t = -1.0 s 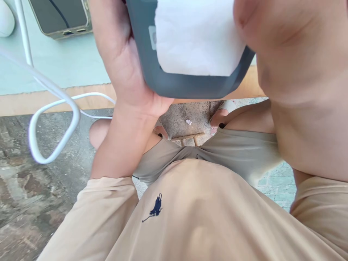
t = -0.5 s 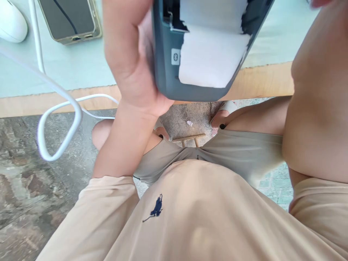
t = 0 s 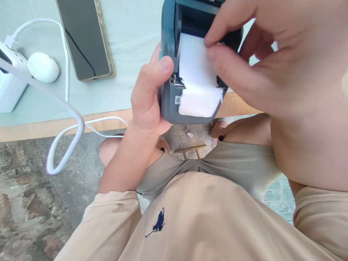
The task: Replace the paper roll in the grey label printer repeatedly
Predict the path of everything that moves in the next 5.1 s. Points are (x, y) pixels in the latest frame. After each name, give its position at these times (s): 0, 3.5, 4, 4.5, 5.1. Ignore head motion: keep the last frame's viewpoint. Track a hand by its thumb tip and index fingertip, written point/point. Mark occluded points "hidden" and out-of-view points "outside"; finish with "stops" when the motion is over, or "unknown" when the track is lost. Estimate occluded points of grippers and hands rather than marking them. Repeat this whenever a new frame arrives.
grey label printer: (196, 62) (181, 38) (198, 47) (199, 39) (194, 55)
thick white paper roll with small core: (197, 69) (182, 68) (198, 78) (196, 77) (194, 104)
left hand: (137, 45)/(183, 51) (172, 60)/(171, 34) (197, 71)/(179, 36) (192, 64)/(179, 33) (176, 45)/(174, 10)
right hand: (213, 47)/(204, 34) (201, 88)/(199, 64) unknown

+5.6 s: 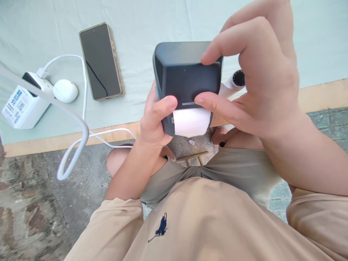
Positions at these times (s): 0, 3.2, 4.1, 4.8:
grey label printer: (188, 87) (192, 80) (192, 77) (198, 76)
thick white paper roll with small core: (191, 121) (299, 36) hidden (289, 35)
thin label roll with wide black core: (234, 83) (234, 83) (259, 49) (203, 77)
left hand: (165, 81)/(181, 48) (166, 77)/(185, 67) (164, 75)/(183, 68) (177, 89)/(182, 67)
right hand: (200, 96)/(199, 59) (265, 59)/(274, 33) (249, 79)/(266, 14) (213, 81)/(212, 76)

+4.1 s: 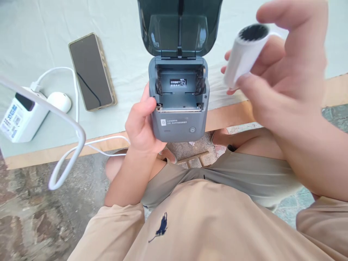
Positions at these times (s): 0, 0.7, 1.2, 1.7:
thin label roll with wide black core: (245, 54) (191, 87) (182, 101) (186, 105)
left hand: (149, 87)/(169, 78) (164, 100)/(169, 76) (160, 101)/(166, 78) (176, 121)/(167, 76)
right hand: (238, 84)/(249, 18) (201, 89)/(200, 84) (186, 117)/(184, 111) unknown

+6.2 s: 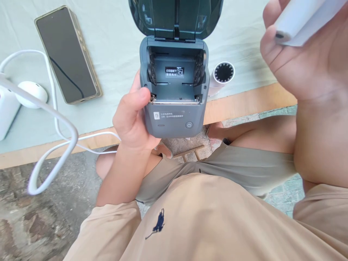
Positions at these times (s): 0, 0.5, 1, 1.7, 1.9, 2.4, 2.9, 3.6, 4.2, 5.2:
grey label printer: (175, 80) (179, 77) (178, 84) (167, 76) (175, 78) (177, 76) (172, 77) (178, 88) (178, 91) (185, 90)
thick white paper roll with small core: hidden hidden (187, 61) (168, 92) (180, 97) (183, 106) (188, 116) (187, 128) (186, 130) (191, 125)
left hand: (141, 77)/(167, 48) (135, 52)/(172, 46) (163, 87)/(161, 61) (163, 101)/(154, 65) (167, 119)/(148, 54) (173, 135)/(139, 43) (175, 140)/(134, 38) (172, 116)/(162, 66) (174, 115)/(166, 66) (145, 82)/(168, 64)

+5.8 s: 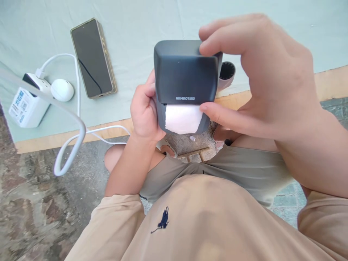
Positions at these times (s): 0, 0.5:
thick white paper roll with small core: (183, 118) (186, 92)
left hand: (152, 79)/(164, 89) (157, 75)/(176, 60)
right hand: (208, 106)/(203, 57) (207, 51)/(200, 43)

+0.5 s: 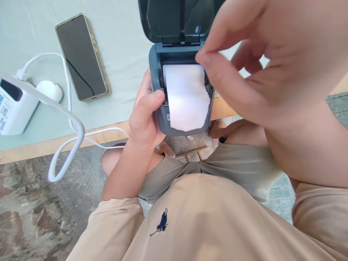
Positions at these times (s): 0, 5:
thick white paper roll with small core: (186, 93) (275, 23)
left hand: (156, 75)/(173, 59) (173, 74)/(178, 53)
right hand: (208, 50)/(199, 42) (184, 71)/(195, 79)

